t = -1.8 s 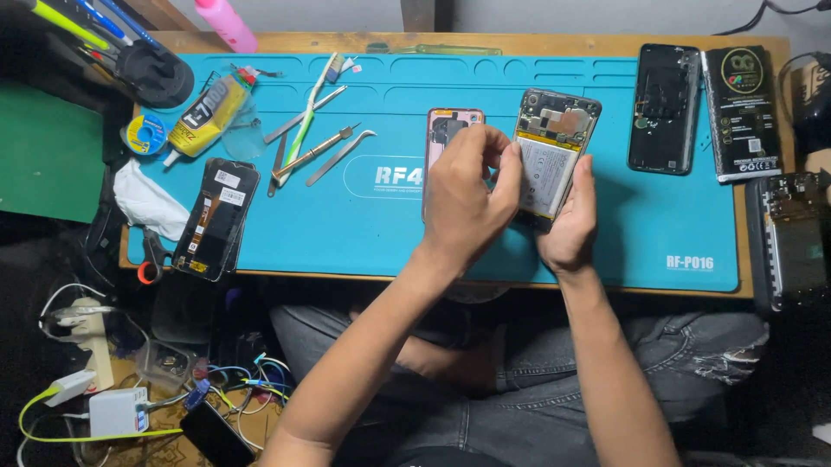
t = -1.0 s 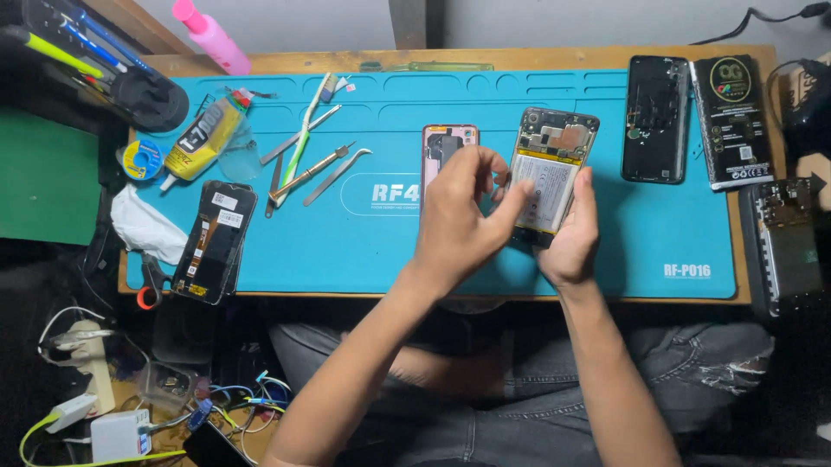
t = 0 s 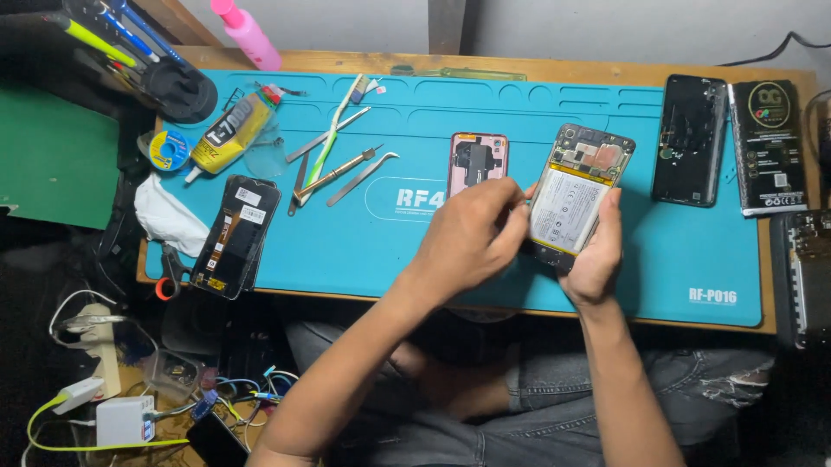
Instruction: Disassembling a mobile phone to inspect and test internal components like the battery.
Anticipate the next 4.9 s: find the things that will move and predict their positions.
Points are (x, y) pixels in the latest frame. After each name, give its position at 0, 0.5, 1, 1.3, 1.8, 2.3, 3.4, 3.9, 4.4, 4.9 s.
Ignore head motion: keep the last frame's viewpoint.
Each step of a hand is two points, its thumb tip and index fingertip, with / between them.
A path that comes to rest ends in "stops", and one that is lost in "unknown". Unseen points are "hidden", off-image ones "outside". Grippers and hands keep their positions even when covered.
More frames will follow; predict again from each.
opened phone chassis: (575, 197) (573, 187) (566, 188) (575, 190) (584, 207) (595, 215) (603, 225) (591, 241) (583, 243) (591, 224)
silver phone battery with yellow edges: (569, 210) (567, 200) (560, 200) (564, 201) (568, 214) (574, 221) (579, 230) (565, 241) (556, 244) (573, 234)
flat metal pry tool: (299, 183) (299, 176) (299, 168) (299, 163) (474, 242) (491, 248) (507, 236) (496, 248) (487, 256) (482, 245)
left hand: (521, 210)/(517, 214) (290, 173)/(290, 175) (281, 177)/(285, 181) (296, 164)/(295, 156) (482, 238)/(484, 241) (502, 236)/(505, 244) (506, 240)/(508, 241) (500, 244)/(498, 249) (496, 248)/(493, 250) (487, 249)/(484, 255)
right hand: (621, 188)/(568, 165) (627, 181)/(562, 157) (610, 188)/(565, 142) (639, 206)/(593, 138) (692, 235)/(596, 163) (705, 267)/(601, 175) (707, 272)/(615, 181) (690, 307)/(598, 193) (681, 308)/(585, 194) (700, 251)/(600, 177)

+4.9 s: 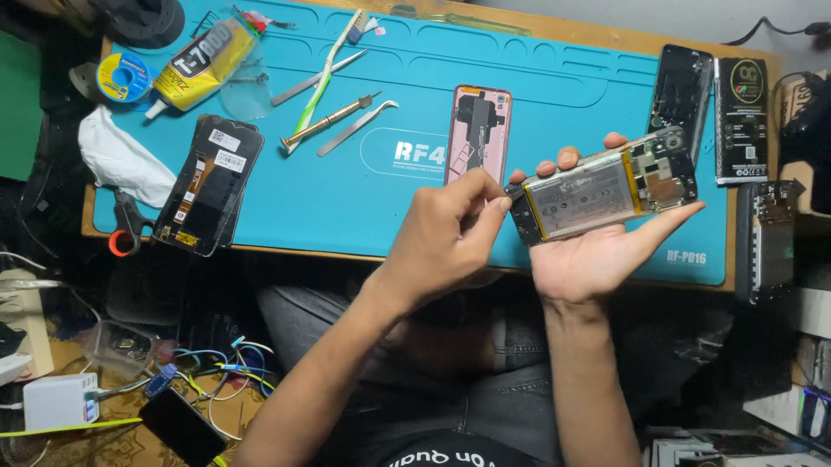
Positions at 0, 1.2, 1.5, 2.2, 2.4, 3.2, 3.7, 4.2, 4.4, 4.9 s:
opened phone chassis: (602, 185) (533, 180) (537, 183) (571, 192) (578, 177) (571, 162) stops
silver phone battery with yellow edges: (580, 196) (519, 193) (522, 198) (498, 169) (478, 165) (494, 165) (505, 170) (497, 175) (489, 185) (478, 216)
flat metal pry tool: (483, 208) (293, 79) (277, 96) stops
left hand: (498, 211)/(494, 217) (274, 94)/(278, 73) (479, 204)/(452, 191) (492, 192)/(481, 160) (465, 188)/(460, 160) (487, 201)/(473, 166) (481, 213)/(487, 207) (470, 216)/(475, 210) (468, 223)/(468, 228) (476, 209)/(478, 202)
right hand: (705, 213)/(614, 137) (516, 168)/(511, 133) (511, 174)/(511, 135) (586, 163)/(557, 156) (569, 170)/(580, 141) (542, 174)/(531, 159) (508, 203)/(506, 208) (496, 210)/(494, 211) (490, 220)/(488, 211) (501, 211)/(497, 202)

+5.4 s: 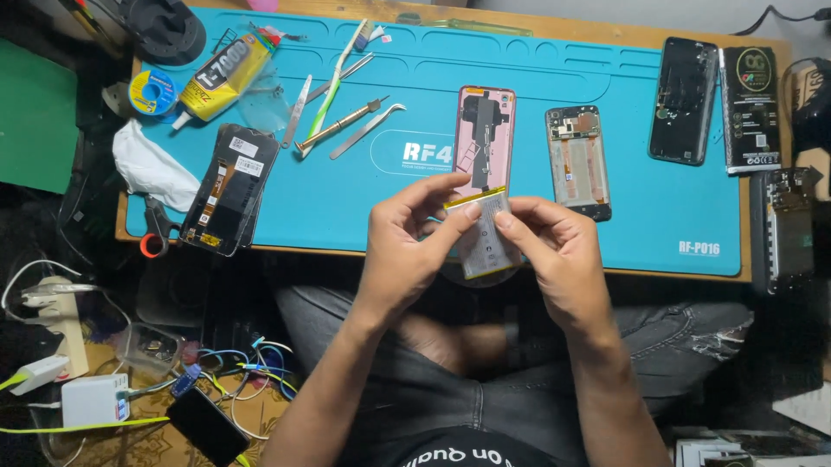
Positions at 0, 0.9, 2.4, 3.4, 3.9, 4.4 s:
silver phone battery with yellow edges: (483, 235) (510, 251) (253, 328) (327, 270) (419, 294) (457, 305)
blue battery tester board with USB cable: (184, 380) (184, 380) (157, 396) outside (313, 278) (383, 285)
left hand: (480, 211)/(470, 182) (476, 213)/(482, 215) (193, 383)/(173, 382) outside (346, 290)/(339, 273) (422, 289)/(416, 281)
right hand: (495, 217)/(489, 212) (506, 235)/(486, 254) (245, 320)/(243, 310) (321, 259)/(323, 227) (421, 287)/(413, 256) (441, 303)/(432, 270)

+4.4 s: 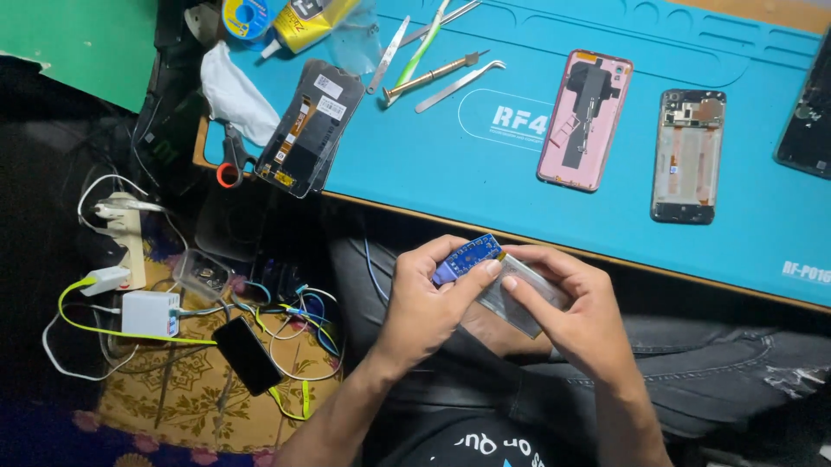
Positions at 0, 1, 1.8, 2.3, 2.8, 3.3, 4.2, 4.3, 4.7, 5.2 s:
silver phone battery with yellow edges: (522, 293) (507, 193) (504, 205) (502, 207) (501, 209) (498, 207) (304, 226) (259, 253) (258, 270) (260, 262)
blue battery tester board with USB cable: (467, 258) (463, 139) (444, 146) (432, 155) (430, 156) (423, 156) (128, 228) (143, 244) (158, 274) (145, 275)
left hand: (497, 270)/(489, 260) (465, 157)/(476, 147) (464, 166)/(477, 142) (459, 167)/(477, 147) (458, 170)/(475, 151) (459, 169)/(474, 148) (96, 379)/(95, 362) (80, 384)/(83, 384) (85, 400)/(79, 392) (145, 356)/(139, 351)
right hand: (506, 288)/(501, 252) (499, 161)/(496, 145) (492, 172)/(490, 158) (493, 175)/(488, 162) (489, 171)/(487, 165) (487, 169)/(483, 162) (296, 181)/(299, 179) (253, 213)/(253, 219) (251, 244)/(255, 245) (264, 249)/(254, 236)

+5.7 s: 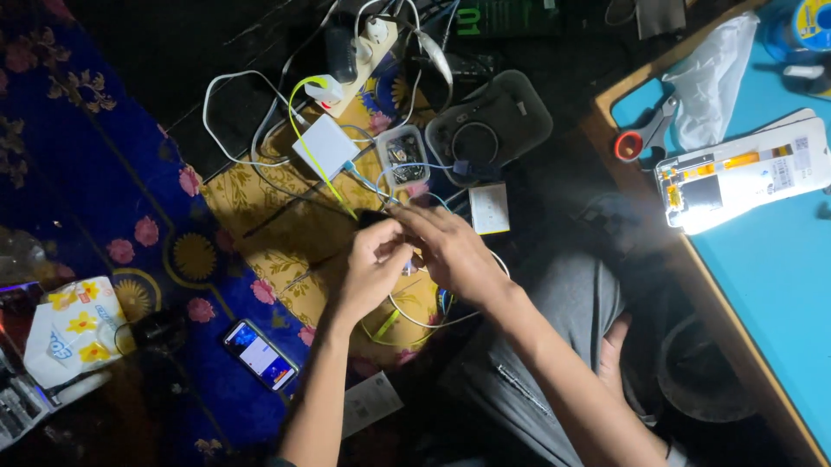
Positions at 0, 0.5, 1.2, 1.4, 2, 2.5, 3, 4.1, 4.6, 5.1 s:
blue battery tester board with USB cable: (475, 170) (473, 166) (464, 175) (466, 172) (472, 168) (477, 164) (476, 158) stops
black smartphone: (370, 250) (370, 250) (370, 250) (370, 250) (370, 250) (370, 250) (370, 250) (306, 230) (283, 247) (283, 247)
left hand: (406, 249)/(418, 239) (410, 240)/(402, 211) (385, 234)/(405, 237) (394, 236)/(414, 234) (406, 234)/(408, 224) (342, 177)/(296, 127) (356, 171)/(358, 145) (336, 237)/(288, 209) (357, 183)/(352, 163) (333, 175)/(297, 133)
right hand: (421, 242)/(391, 208) (466, 214)/(468, 188) (462, 217)/(499, 201) (462, 219)/(498, 201) (427, 247)/(415, 214) (446, 220)/(428, 206) (438, 217)/(436, 205) (454, 209)/(447, 200) (453, 214)/(447, 192) (446, 225)/(441, 201)

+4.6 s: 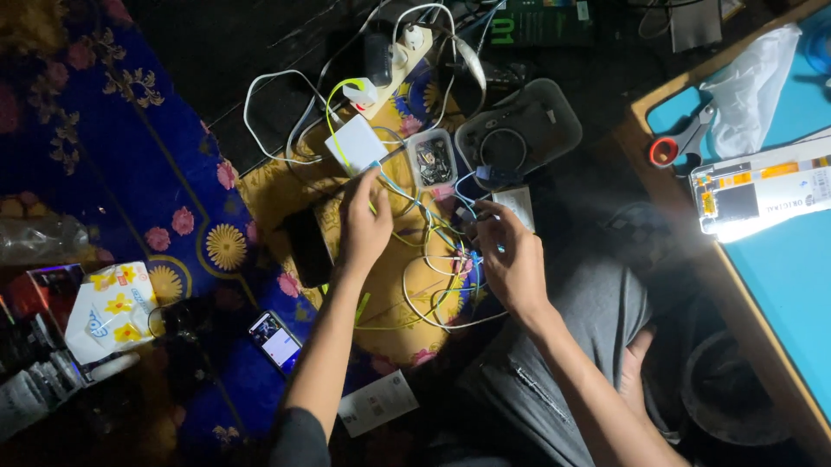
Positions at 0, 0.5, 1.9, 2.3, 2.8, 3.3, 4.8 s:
silver phone battery with yellow edges: (513, 208) (513, 208) (513, 208) (513, 208) (513, 208) (513, 208) (550, 243)
blue battery tester board with USB cable: (497, 174) (497, 177) (502, 177) (492, 177) (492, 173) (491, 178) (508, 199)
white USB charging hub: (356, 145) (358, 151) (365, 166) (385, 197) (394, 196) (395, 199) (381, 174)
left hand: (385, 194)/(382, 174) (358, 186)/(329, 144) (373, 195)/(348, 142) (400, 228)/(372, 169) (401, 227)/(382, 167) (400, 234)/(384, 172) (513, 208)/(528, 196)
right hand: (478, 227)/(474, 207) (470, 238)/(466, 216) (470, 233)/(474, 224) (437, 219)/(439, 209) (436, 216)/(439, 207) (432, 223)/(436, 214) (507, 250)/(532, 223)

